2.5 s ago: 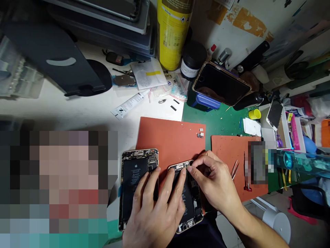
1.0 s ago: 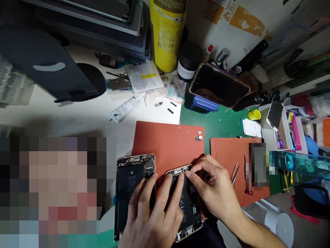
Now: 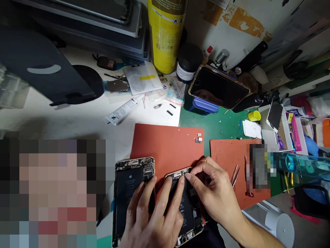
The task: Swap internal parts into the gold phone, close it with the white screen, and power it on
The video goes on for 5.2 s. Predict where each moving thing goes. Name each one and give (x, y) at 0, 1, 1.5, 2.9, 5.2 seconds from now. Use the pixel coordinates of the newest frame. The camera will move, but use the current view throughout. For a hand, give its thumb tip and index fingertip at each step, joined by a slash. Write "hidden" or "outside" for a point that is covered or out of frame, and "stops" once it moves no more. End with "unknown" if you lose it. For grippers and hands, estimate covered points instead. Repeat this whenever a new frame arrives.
silver precision screwdriver with red cap: (247, 178) (247, 178) (247, 178) (247, 178) (294, 216)
left hand: (177, 202)/(182, 180) (177, 201)/(182, 180) (178, 201)/(182, 180) (177, 205)/(182, 182) outside
right hand: (188, 172)/(189, 180) (188, 172)/(188, 180) (189, 172)/(189, 179) (188, 173)/(189, 181) (288, 209)/(314, 192)

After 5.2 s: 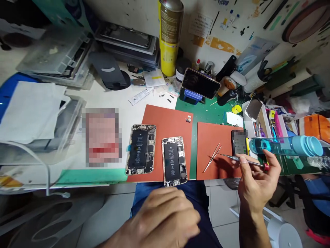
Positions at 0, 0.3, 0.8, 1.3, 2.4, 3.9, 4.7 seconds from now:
silver precision screwdriver with red cap: (242, 160) (215, 143) (196, 114) (189, 112) (189, 150) stops
left hand: (191, 219)/(194, 218) (170, 168)/(173, 166) (167, 172)/(168, 173) (166, 173)/(168, 172) (164, 158)/(166, 155) stops
right hand: (241, 158)/(263, 150) (214, 143)/(228, 132) (192, 113)/(199, 106) (185, 113)/(192, 105) (189, 150)/(196, 140) (188, 148)/(195, 139) (190, 149)/(198, 141)

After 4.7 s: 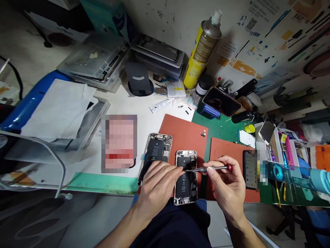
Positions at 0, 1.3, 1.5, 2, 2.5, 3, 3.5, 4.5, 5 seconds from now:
silver precision screwdriver with red cap: (208, 169) (205, 167) (206, 168) (207, 169) (206, 168) (203, 159) (195, 156) (186, 153) (184, 151)
left hand: (179, 172)/(185, 170) (178, 172)/(184, 171) (177, 173)/(183, 172) (178, 172)/(184, 171) (178, 172)/(184, 170) (178, 175)/(183, 169) (176, 173)/(182, 167) stops
right hand: (210, 169)/(218, 162) (208, 168)/(214, 160) (208, 171)/(216, 161) (210, 172)/(217, 163) (209, 170)/(217, 161) (203, 165)/(209, 152) (195, 159)/(194, 149) (186, 157)/(184, 151) (186, 156)/(182, 153)

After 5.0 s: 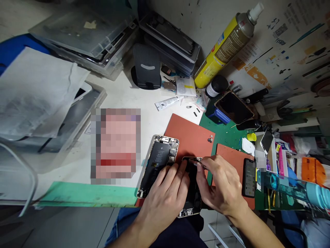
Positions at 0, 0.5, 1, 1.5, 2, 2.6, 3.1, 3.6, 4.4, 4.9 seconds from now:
silver precision screwdriver with red cap: (198, 162) (200, 162) (233, 169) (228, 145) (220, 139) (213, 178) (218, 183) (221, 188) (211, 174) (206, 171)
left hand: (180, 182)/(187, 173) (179, 181)/(187, 171) (182, 184)/(189, 183) (182, 186)/(195, 183) (180, 186)/(193, 183) (183, 184)/(192, 184) (184, 184)/(193, 187) (183, 184)/(193, 186) (185, 191)/(193, 183) (184, 191)/(192, 183)
right hand: (199, 167)/(197, 165) (200, 165)/(198, 164) (234, 170)/(244, 168) (229, 146)/(234, 144) (219, 141)/(223, 139) (219, 175)/(220, 170) (222, 183)/(227, 178) (221, 193)/(231, 184) (208, 177)/(212, 171) (203, 174)/(203, 168)

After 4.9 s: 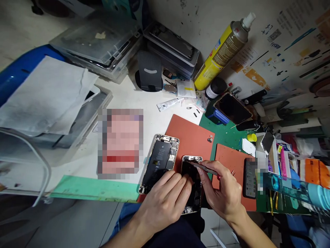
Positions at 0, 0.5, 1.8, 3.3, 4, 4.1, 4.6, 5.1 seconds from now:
silver precision screwdriver with red cap: (204, 168) (195, 164) (202, 167) (218, 186) (238, 152) (231, 141) (221, 134) (220, 134)
left hand: (183, 188)/(191, 181) (184, 189)/(193, 181) (185, 187)/(190, 187) (186, 182)/(193, 182) (193, 188)/(196, 180) (193, 188)/(196, 180) (190, 187)/(194, 179) (189, 185)/(194, 178)
right hand: (202, 172)/(201, 165) (195, 166)/(191, 165) (197, 166)/(196, 168) (218, 185)/(224, 183) (234, 151)/(241, 151) (230, 139)/(237, 139) (219, 132)/(224, 132) (220, 133)/(226, 133)

